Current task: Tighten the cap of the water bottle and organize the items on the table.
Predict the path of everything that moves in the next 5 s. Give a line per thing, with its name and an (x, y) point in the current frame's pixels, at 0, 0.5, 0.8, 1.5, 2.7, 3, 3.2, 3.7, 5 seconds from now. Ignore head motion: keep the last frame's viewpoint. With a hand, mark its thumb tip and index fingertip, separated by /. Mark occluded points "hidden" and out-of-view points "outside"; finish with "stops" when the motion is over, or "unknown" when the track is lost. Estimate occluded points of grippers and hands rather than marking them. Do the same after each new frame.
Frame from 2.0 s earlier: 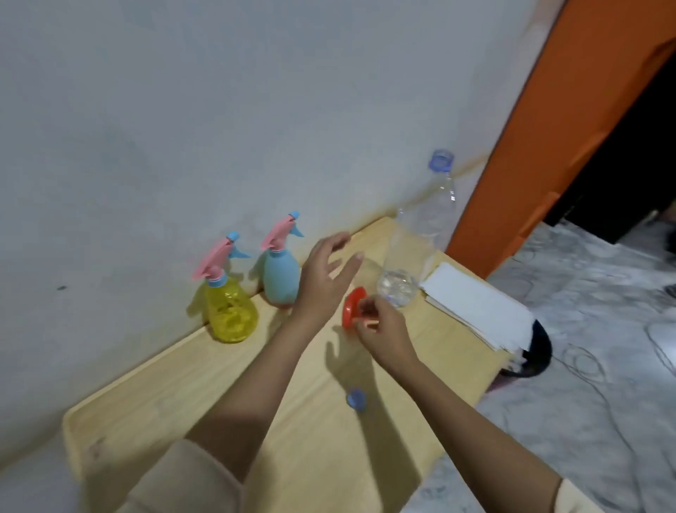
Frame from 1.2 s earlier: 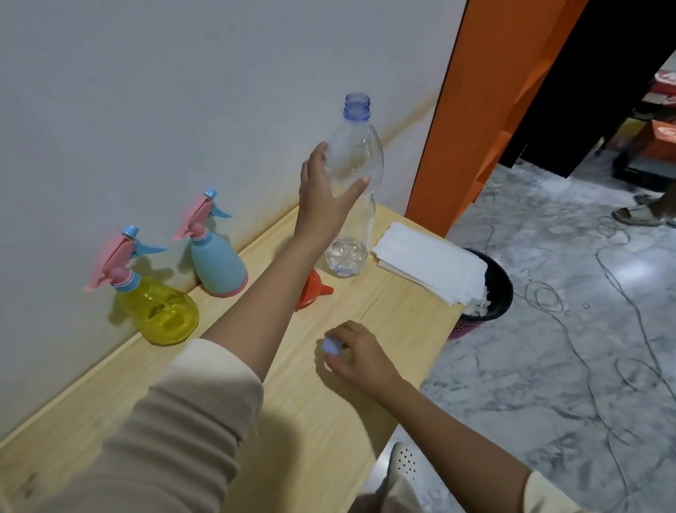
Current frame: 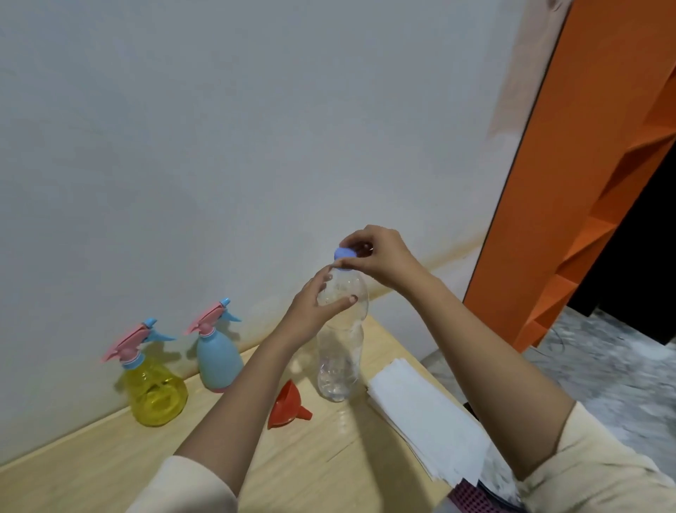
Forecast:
clear plastic water bottle: (341, 330) (341, 331) (341, 333) (343, 334) (341, 324) (341, 319) (331, 313) (325, 273) (323, 266)
blue bottle cap: (345, 256) (341, 260) (341, 262) (345, 265) (340, 263) (344, 260) (326, 251) (319, 220) (324, 211)
red plastic funnel: (288, 407) (288, 407) (288, 407) (288, 407) (288, 407) (293, 405) (293, 392) (271, 349) (269, 355)
left hand: (354, 295)/(334, 263) (350, 299)/(327, 266) (349, 302)/(324, 273) (351, 305)/(325, 278) (338, 380)/(309, 326) (285, 425)/(303, 379) (289, 403)/(298, 368) (287, 352)/(262, 343) (289, 363)/(263, 359)
right hand: (336, 260)/(340, 247) (335, 261)/(335, 258) (334, 261)/(325, 253) (335, 265)/(340, 261) (334, 305)/(358, 267) (318, 346)/(348, 307) (312, 336)/(336, 311) (308, 290)/(330, 273) (344, 312)/(348, 297)

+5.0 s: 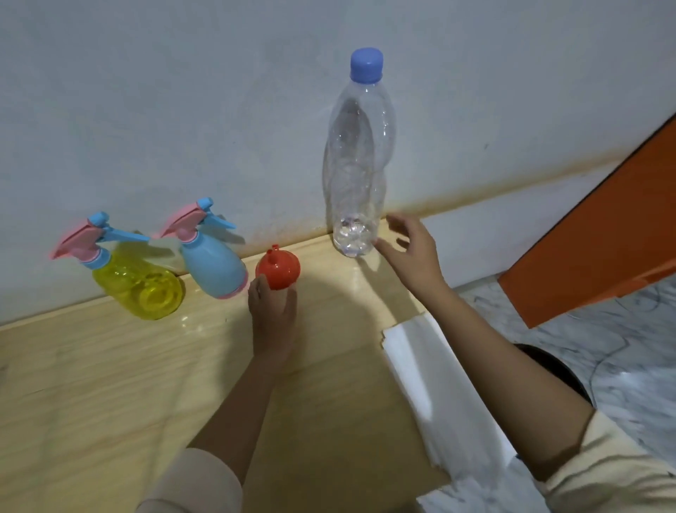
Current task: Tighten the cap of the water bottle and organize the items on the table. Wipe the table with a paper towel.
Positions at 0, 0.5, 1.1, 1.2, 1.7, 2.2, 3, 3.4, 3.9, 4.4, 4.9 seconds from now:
white paper towel sheet: hidden (452, 390) (455, 394) (454, 393) (454, 392) (457, 393) (286, 350) (293, 359) (321, 329) (329, 289) (314, 298)
left hand: (293, 287)/(265, 274) (238, 431)/(219, 407) (241, 440)/(219, 408) (241, 438)/(218, 408) (241, 437)/(218, 406) (240, 439)/(218, 408) (240, 439)/(221, 409) (239, 435)/(218, 406) stops
right hand: (373, 242)/(385, 220) (405, 388)/(413, 374) (415, 390)/(417, 386) (419, 387)/(417, 386) (434, 377)/(425, 377) (452, 371)/(449, 370) (271, 356)/(262, 354) (308, 335)/(303, 323) (294, 353)/(303, 311) (299, 299)/(317, 267) (278, 312)/(296, 278)

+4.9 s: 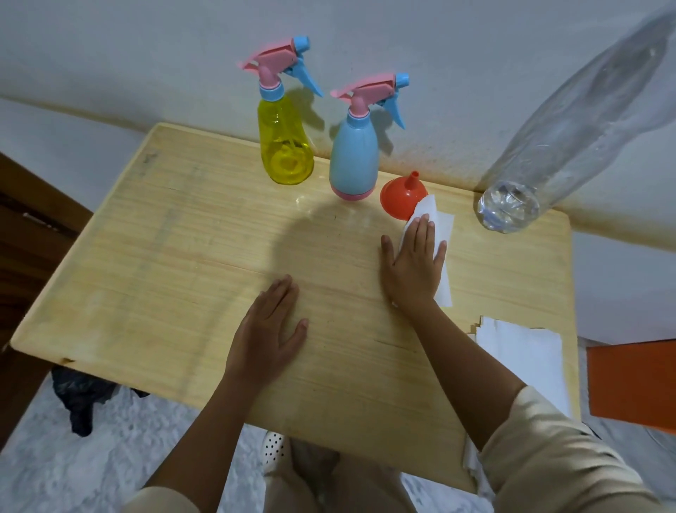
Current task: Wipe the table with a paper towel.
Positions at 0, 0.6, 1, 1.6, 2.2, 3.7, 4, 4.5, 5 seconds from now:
white paper towel sheet: (431, 245) (403, 243) (395, 241) (337, 239) (268, 226) (229, 230) (215, 208) (191, 194) (166, 210)
left hand: (303, 319)/(294, 286) (303, 320)/(294, 286) (303, 319)/(294, 285) (244, 320)/(232, 283) (129, 294)/(108, 257) stops
right hand: (387, 238)/(420, 217) (359, 237)/(393, 216) (352, 238)/(384, 214) (297, 235)/(332, 214) (224, 220)/(262, 203) (226, 241)/(242, 217) (204, 224)/(221, 196) (161, 202)/(178, 174) (134, 233)/(150, 203)

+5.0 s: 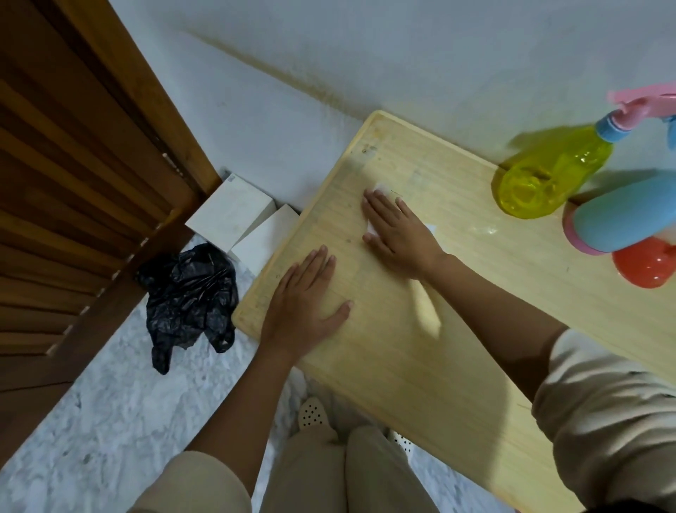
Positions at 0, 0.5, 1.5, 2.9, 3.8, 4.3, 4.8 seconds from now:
white paper towel sheet: (392, 215) (390, 235) (448, 303) (527, 425) (460, 435) outside outside
left hand: (350, 299)/(331, 253) (349, 297)/(320, 253) (384, 346)/(348, 314) (362, 386)/(354, 317) (365, 403)/(362, 365) outside outside
right hand: (363, 234)/(366, 199) (375, 261)/(363, 224) (448, 339)/(424, 295) (488, 399)/(531, 394) (475, 459)/(468, 441) outside outside

